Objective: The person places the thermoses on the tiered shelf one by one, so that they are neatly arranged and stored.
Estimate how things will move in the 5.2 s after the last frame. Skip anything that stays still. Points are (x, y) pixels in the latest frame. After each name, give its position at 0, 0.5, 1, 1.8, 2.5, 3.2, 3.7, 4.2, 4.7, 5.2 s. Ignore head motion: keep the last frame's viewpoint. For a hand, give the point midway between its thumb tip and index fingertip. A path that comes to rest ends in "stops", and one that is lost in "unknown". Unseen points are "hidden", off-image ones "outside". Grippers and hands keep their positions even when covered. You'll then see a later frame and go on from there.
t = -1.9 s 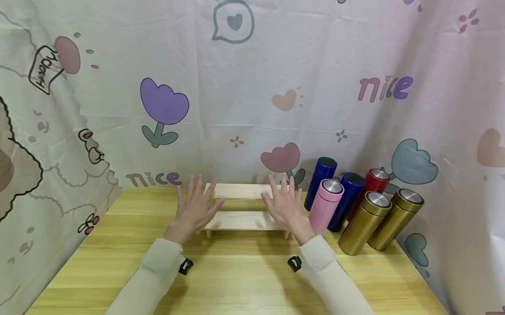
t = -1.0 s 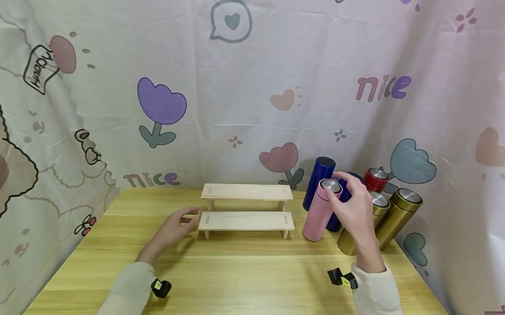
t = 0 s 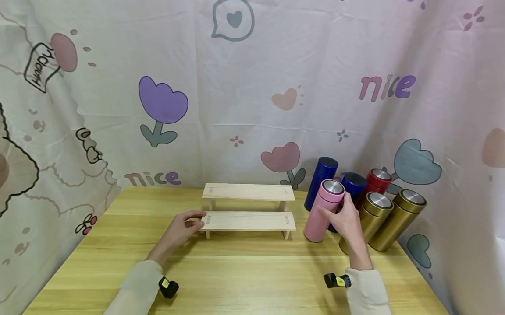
pink thermos: (324, 211) (324, 211) (321, 210) (320, 196) (305, 181) (270, 168) (248, 164) (234, 165) (229, 162) (226, 162)
right hand: (328, 200) (326, 201) (323, 199) (321, 184) (304, 166) (266, 152) (243, 147) (227, 148) (223, 146) (219, 144)

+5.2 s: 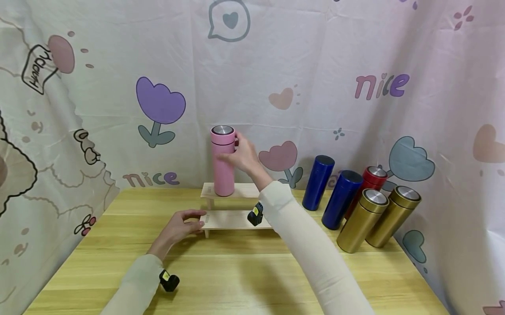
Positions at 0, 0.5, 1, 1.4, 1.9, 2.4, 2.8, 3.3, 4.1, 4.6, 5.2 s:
right hand: (217, 144) (217, 145) (217, 148) (225, 155) (241, 167) (263, 181) (283, 186) (314, 191) (361, 200) (382, 202) (378, 204)

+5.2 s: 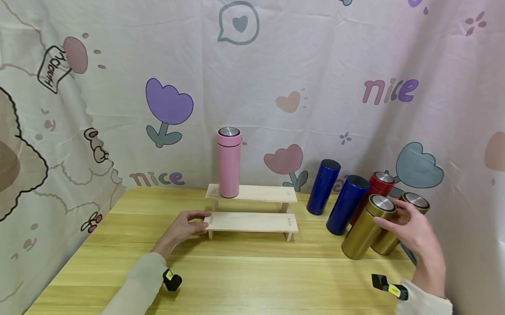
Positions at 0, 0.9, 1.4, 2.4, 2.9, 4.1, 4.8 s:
gold thermos: (368, 227) (368, 227) (365, 227) (339, 225) (332, 218) (308, 189) (294, 178)
right hand: (385, 210) (380, 212) (372, 213) (341, 211) (333, 202) (308, 173) (292, 160)

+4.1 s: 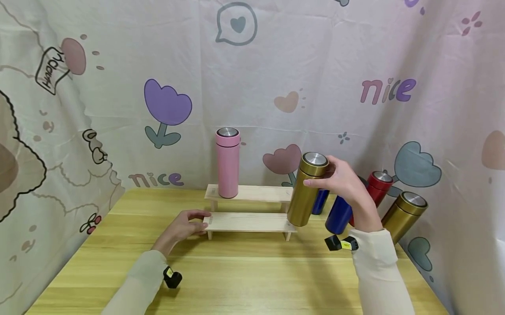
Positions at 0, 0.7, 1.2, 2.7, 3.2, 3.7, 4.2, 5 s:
gold thermos: (307, 189) (293, 179) (287, 174) (265, 164) (261, 164) stops
right hand: (307, 173) (291, 160) (285, 154) (261, 146) (256, 146) stops

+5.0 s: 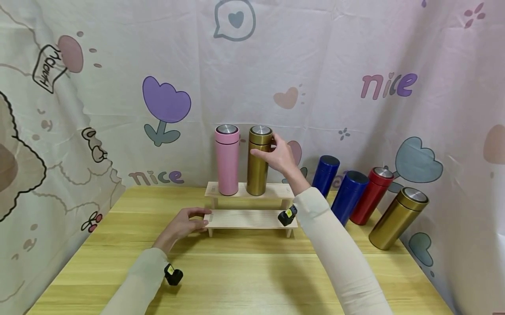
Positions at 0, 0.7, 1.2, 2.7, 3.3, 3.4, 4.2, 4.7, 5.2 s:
right hand: (253, 142) (261, 147) (273, 157) (328, 175) (353, 185) (357, 186) (354, 196) stops

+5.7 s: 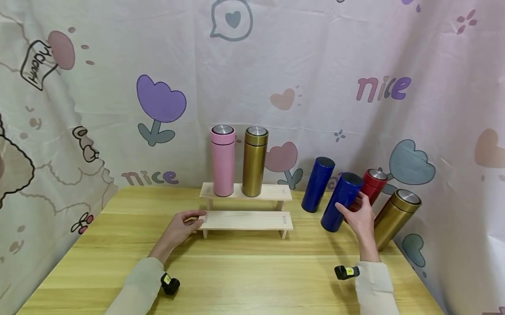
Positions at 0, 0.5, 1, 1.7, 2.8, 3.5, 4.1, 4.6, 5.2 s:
blue thermos: (342, 202) (342, 202) (342, 203) (337, 202) (329, 198) (325, 190) (320, 180) (317, 175) (307, 168)
right hand: (346, 198) (345, 198) (346, 198) (341, 197) (333, 191) (329, 183) (324, 172) (320, 166) (311, 160)

